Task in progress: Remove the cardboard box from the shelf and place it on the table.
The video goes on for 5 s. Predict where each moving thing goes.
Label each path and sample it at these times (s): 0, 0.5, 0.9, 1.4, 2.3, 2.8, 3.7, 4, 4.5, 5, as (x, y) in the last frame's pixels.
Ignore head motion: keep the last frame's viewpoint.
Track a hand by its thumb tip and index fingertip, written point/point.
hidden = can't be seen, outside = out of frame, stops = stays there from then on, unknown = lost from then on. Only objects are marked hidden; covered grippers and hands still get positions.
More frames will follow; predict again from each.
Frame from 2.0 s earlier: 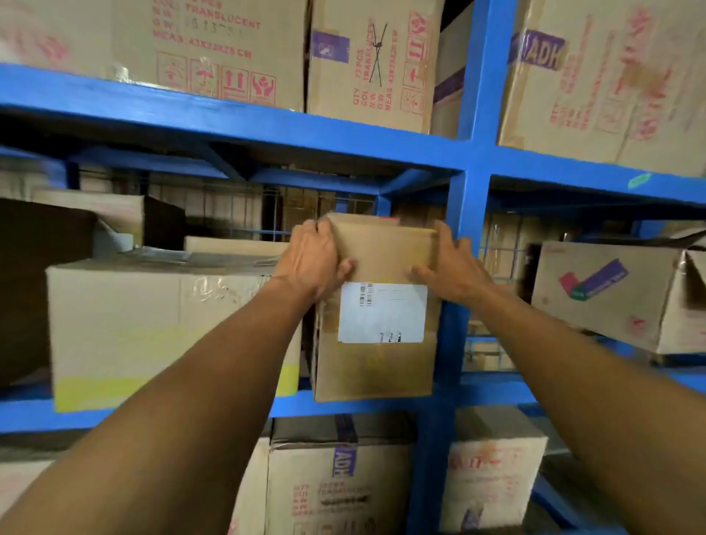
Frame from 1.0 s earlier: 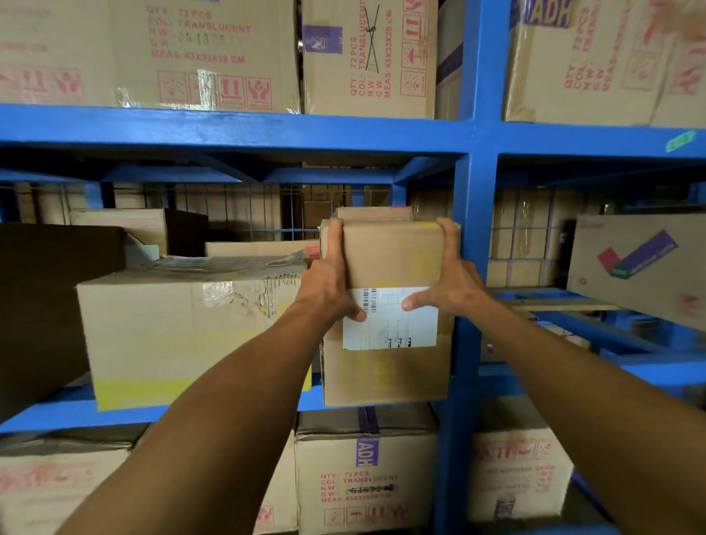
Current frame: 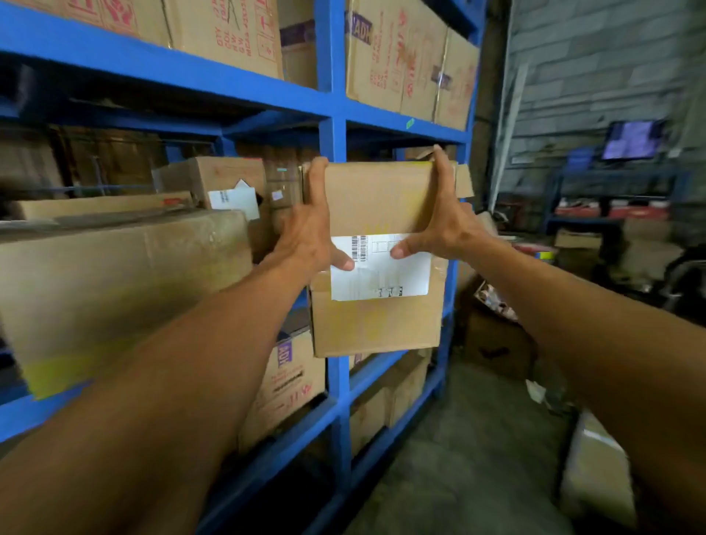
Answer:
brown cardboard box with white label: (378, 260) (516, 254) outside hidden hidden hidden hidden hidden hidden hidden
left hand: (355, 268)/(320, 160) (491, 259)/(479, 161) (667, 329)/(682, 194) unknown
right hand: (391, 251)/(439, 150) (536, 253)/(612, 166) outside unknown

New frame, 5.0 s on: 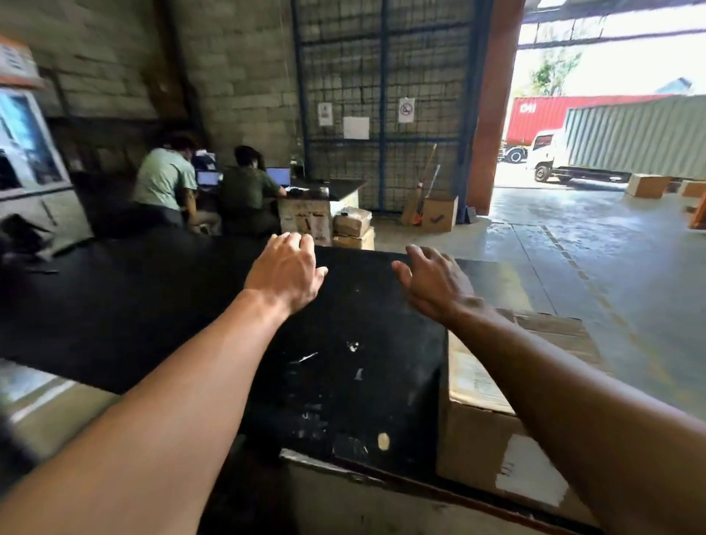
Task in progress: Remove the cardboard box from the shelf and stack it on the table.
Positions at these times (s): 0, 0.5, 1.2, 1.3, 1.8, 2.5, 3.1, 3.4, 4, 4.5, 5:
cardboard box with yellow stripe: hidden hidden hidden hidden hidden hidden hidden hidden outside (196, 205) (426, 220)
left hand: (325, 267)/(307, 250) outside unknown
right hand: (395, 262)/(407, 250) (47, 219)/(62, 215) unknown

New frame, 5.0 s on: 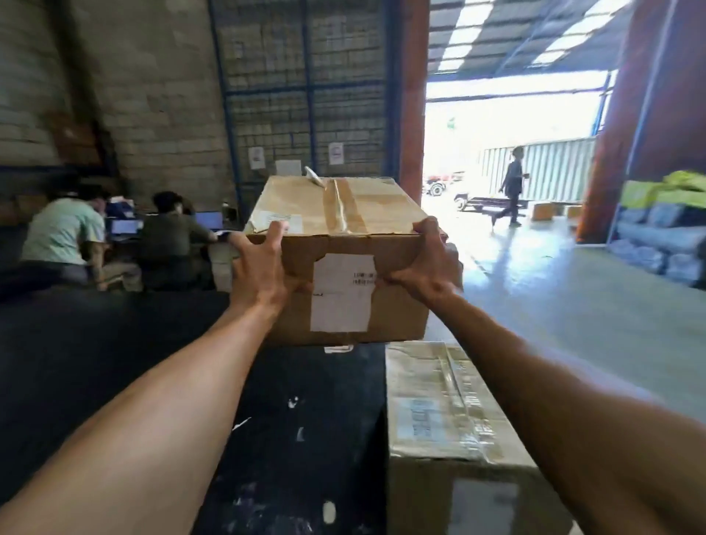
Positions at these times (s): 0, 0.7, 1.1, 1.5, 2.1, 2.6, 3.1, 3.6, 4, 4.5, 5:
cardboard box with yellow stripe: (342, 265) (516, 343) (494, 363) (488, 366) (492, 366) (462, 364) stops
left hand: (308, 279)/(285, 224) (477, 351)/(456, 292) (463, 370)/(432, 318) (454, 367)/(418, 329) (445, 364)/(428, 324) (401, 286)/(379, 241) (130, 271)/(105, 260) outside unknown
right hand: (377, 271)/(414, 233) (571, 370)/(629, 318) (542, 387)/(590, 339) (539, 393)/(579, 341) (545, 395)/(577, 342) (494, 291)/(512, 258) (217, 261)/(246, 248) outside unknown

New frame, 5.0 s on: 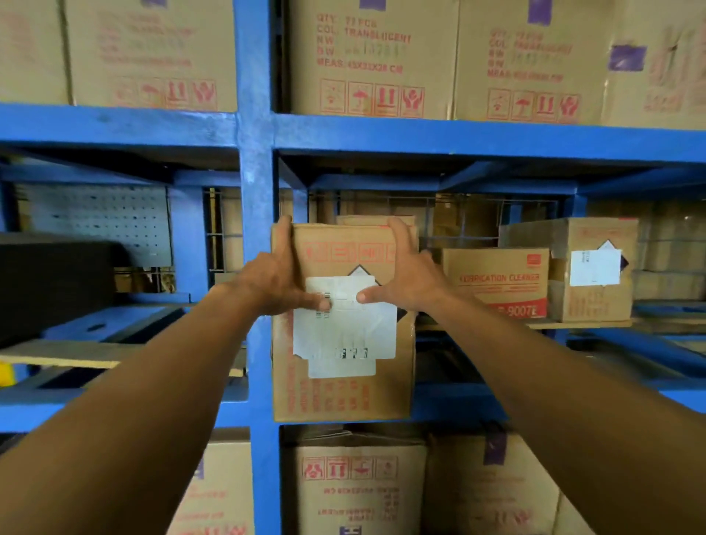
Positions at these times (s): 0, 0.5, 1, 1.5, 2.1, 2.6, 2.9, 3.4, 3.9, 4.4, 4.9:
red-printed cardboard box with layered labels: (344, 322) (394, 316) outside hidden hidden hidden hidden hidden hidden hidden hidden
left hand: (333, 306)/(291, 219) (384, 309)/(346, 209) outside/(668, 191) unknown
right hand: (359, 295)/(386, 218) (414, 291)/(449, 217) outside unknown

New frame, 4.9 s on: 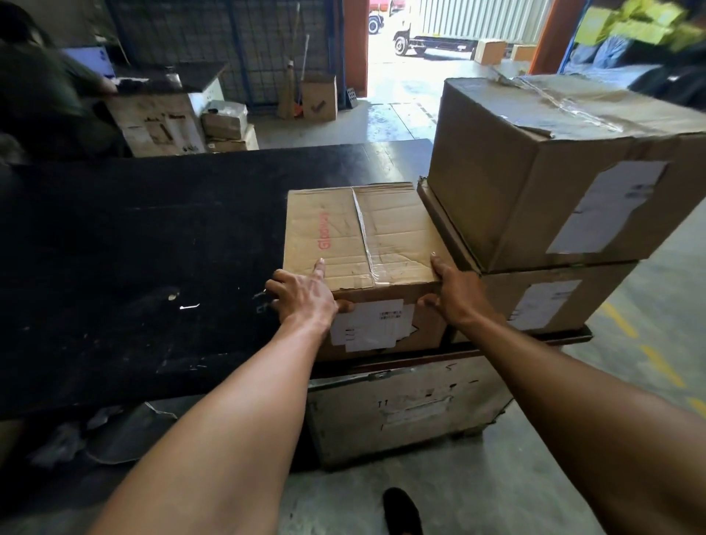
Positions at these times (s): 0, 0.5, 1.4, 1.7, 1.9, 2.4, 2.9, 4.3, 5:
red-printed cardboard box with layered labels: (364, 272) (378, 307) stops
left hand: (350, 304)/(317, 258) (315, 257)/(291, 227) outside unknown
right hand: (420, 299)/(434, 254) (390, 244)/(398, 222) outside unknown

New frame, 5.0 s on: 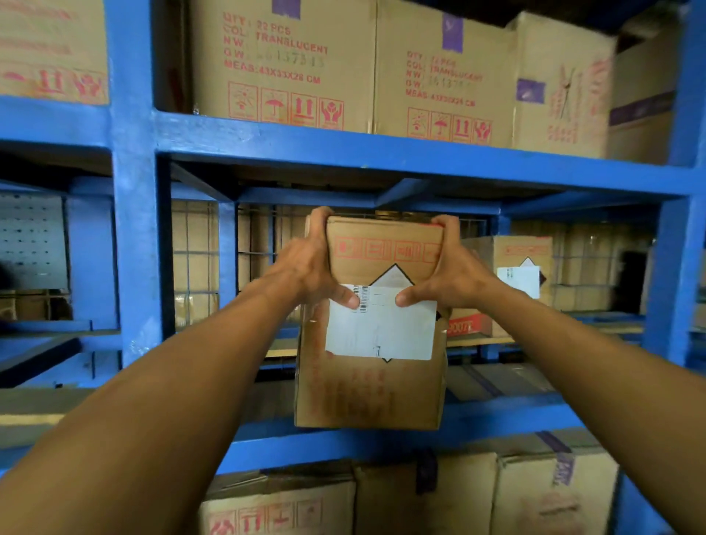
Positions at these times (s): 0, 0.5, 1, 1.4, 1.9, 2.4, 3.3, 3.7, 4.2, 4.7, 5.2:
red-printed cardboard box with diamond mark: (375, 322) (443, 336) outside hidden hidden hidden hidden hidden hidden hidden hidden
left hand: (357, 302)/(335, 213) (423, 314)/(406, 226) outside unknown
right hand: (394, 300)/(427, 221) (459, 318)/(520, 230) outside unknown

